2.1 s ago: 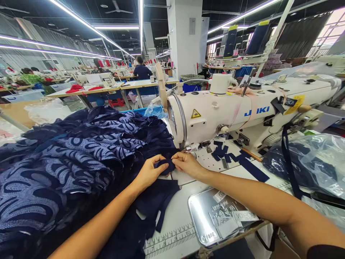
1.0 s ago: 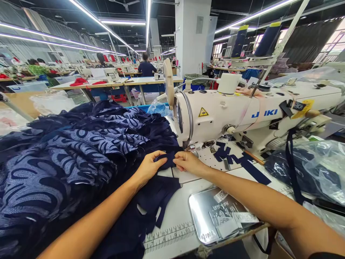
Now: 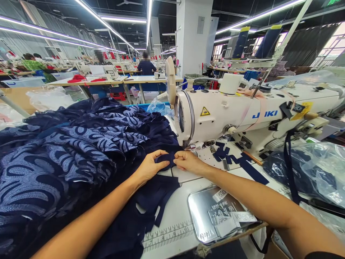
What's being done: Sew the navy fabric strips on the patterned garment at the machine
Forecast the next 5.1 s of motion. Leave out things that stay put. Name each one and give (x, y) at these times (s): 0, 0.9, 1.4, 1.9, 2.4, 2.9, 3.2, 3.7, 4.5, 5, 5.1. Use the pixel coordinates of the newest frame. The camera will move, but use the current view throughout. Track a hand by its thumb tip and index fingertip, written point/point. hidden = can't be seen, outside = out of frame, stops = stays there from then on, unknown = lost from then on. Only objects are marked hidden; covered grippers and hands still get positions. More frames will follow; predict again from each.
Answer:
navy garment piece with straps: (165, 167) (165, 167) (165, 167) (165, 167) (164, 158) (168, 156) (161, 164) (164, 165) (163, 164) (153, 160) (152, 160)
small flat gray strip: hidden hidden hidden hidden hidden hidden hidden (175, 157) (173, 164) (179, 173) (179, 173)
left hand: (173, 162)/(170, 157) (173, 163)/(170, 158) (172, 163)/(170, 158) (172, 163)/(169, 159) (174, 160)/(170, 157) (174, 163)/(169, 164) (172, 168)/(167, 168) (172, 168)/(168, 168) (168, 162)/(164, 164) (156, 156)/(153, 156) (154, 156)/(152, 156)
right hand: (173, 161)/(177, 163) (173, 164)/(176, 164) (173, 161)/(177, 163) (173, 161)/(175, 162) (171, 161)/(172, 161) (222, 161)/(227, 162) (223, 165)/(225, 166) (173, 160)/(180, 166) (171, 167)/(181, 172) (174, 179)/(190, 179) (175, 179)/(190, 179)

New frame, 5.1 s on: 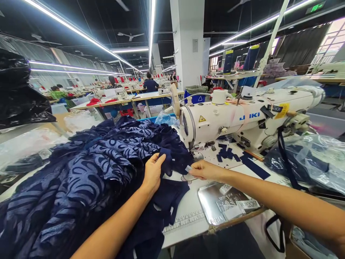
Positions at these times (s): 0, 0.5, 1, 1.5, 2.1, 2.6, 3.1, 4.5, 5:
navy garment piece with straps: (167, 159) (166, 159) (173, 156) (173, 156) (157, 211) (157, 218) stops
small flat gray strip: (189, 169) (184, 168) (188, 166) (190, 180) (184, 202) (174, 227) (171, 233) stops
left hand: (168, 155)/(166, 156) (167, 155)/(165, 154) (173, 180)/(179, 178) (166, 228)/(159, 213) (164, 237)/(158, 216) (167, 246)/(158, 221) (168, 247)/(162, 225) stops
right hand: (186, 173)/(198, 173) (183, 170)/(193, 172) (188, 170)/(197, 172) (193, 183)/(203, 192) (187, 206)/(177, 196) (176, 230)/(163, 221) (173, 235)/(163, 231) stops

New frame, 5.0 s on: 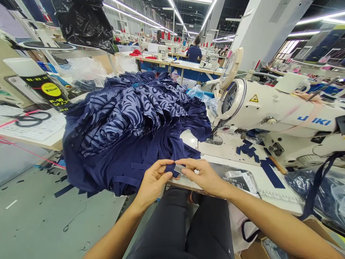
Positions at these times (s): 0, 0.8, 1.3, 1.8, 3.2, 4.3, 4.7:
navy garment piece with straps: (171, 155) (172, 156) (172, 155) (172, 156) (172, 156) (174, 159) (180, 158)
left hand: (176, 173)/(174, 164) (177, 174)/(174, 164) (175, 173)/(173, 163) (176, 173)/(174, 163) (177, 174)/(171, 171) (181, 179)/(177, 174) (183, 179)/(178, 174)

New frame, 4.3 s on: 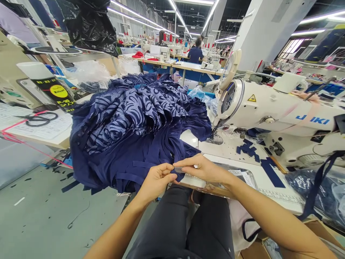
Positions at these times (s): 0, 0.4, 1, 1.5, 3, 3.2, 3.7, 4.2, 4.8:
navy garment piece with straps: (174, 157) (179, 156) (193, 144) (188, 143) (194, 149) (193, 150) (190, 149) (194, 149) (183, 142)
left hand: (180, 176)/(176, 172) (182, 176)/(178, 172) (192, 146)/(190, 149) (191, 139)/(190, 144) (194, 142)/(193, 144) (194, 144)/(194, 146) (191, 145)/(190, 146) (194, 146)/(193, 148) (191, 152)/(193, 153)
right hand: (180, 170)/(171, 167) (183, 170)/(173, 167) (233, 150)/(231, 148) (193, 142)/(195, 138) (201, 139)/(199, 143) (197, 143)/(195, 146) (194, 144)/(193, 143) (198, 142)/(197, 146) (193, 153)/(198, 158)

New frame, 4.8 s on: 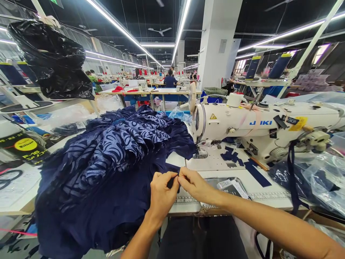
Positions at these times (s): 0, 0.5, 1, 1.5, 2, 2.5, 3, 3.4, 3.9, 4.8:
navy garment piece with straps: (169, 170) (170, 176) (172, 176) (171, 176) (172, 175) (171, 176) (171, 176) (170, 178) (171, 176) (170, 171)
left hand: (178, 178)/(180, 179) (163, 168)/(162, 168) (169, 172)/(170, 174) (168, 173)/(170, 178) (166, 172)/(168, 175) (166, 172)/(168, 172) (168, 173)/(169, 177) (163, 170)/(166, 175) (170, 174)/(174, 180) (173, 173)/(176, 180)
right hand: (180, 179)/(186, 184) (179, 208)/(186, 216) (175, 174)/(175, 177) (176, 169)/(175, 173) (186, 160)/(186, 166) (176, 170)/(178, 172) (175, 172)/(177, 173) (173, 221)/(184, 218) (174, 172)/(173, 170) (178, 178)/(180, 186)

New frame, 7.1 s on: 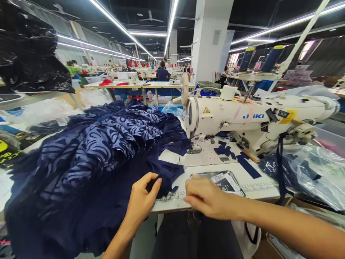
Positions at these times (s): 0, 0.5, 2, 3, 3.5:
left hand: (160, 178)/(160, 181) (162, 179)/(163, 181) (159, 176)/(160, 176) (164, 173)/(163, 177) (167, 174)/(168, 176)
right hand: (186, 200)/(194, 207) (174, 175)/(174, 181) (168, 191)/(171, 196) (169, 171)/(171, 175) (169, 172)/(169, 178)

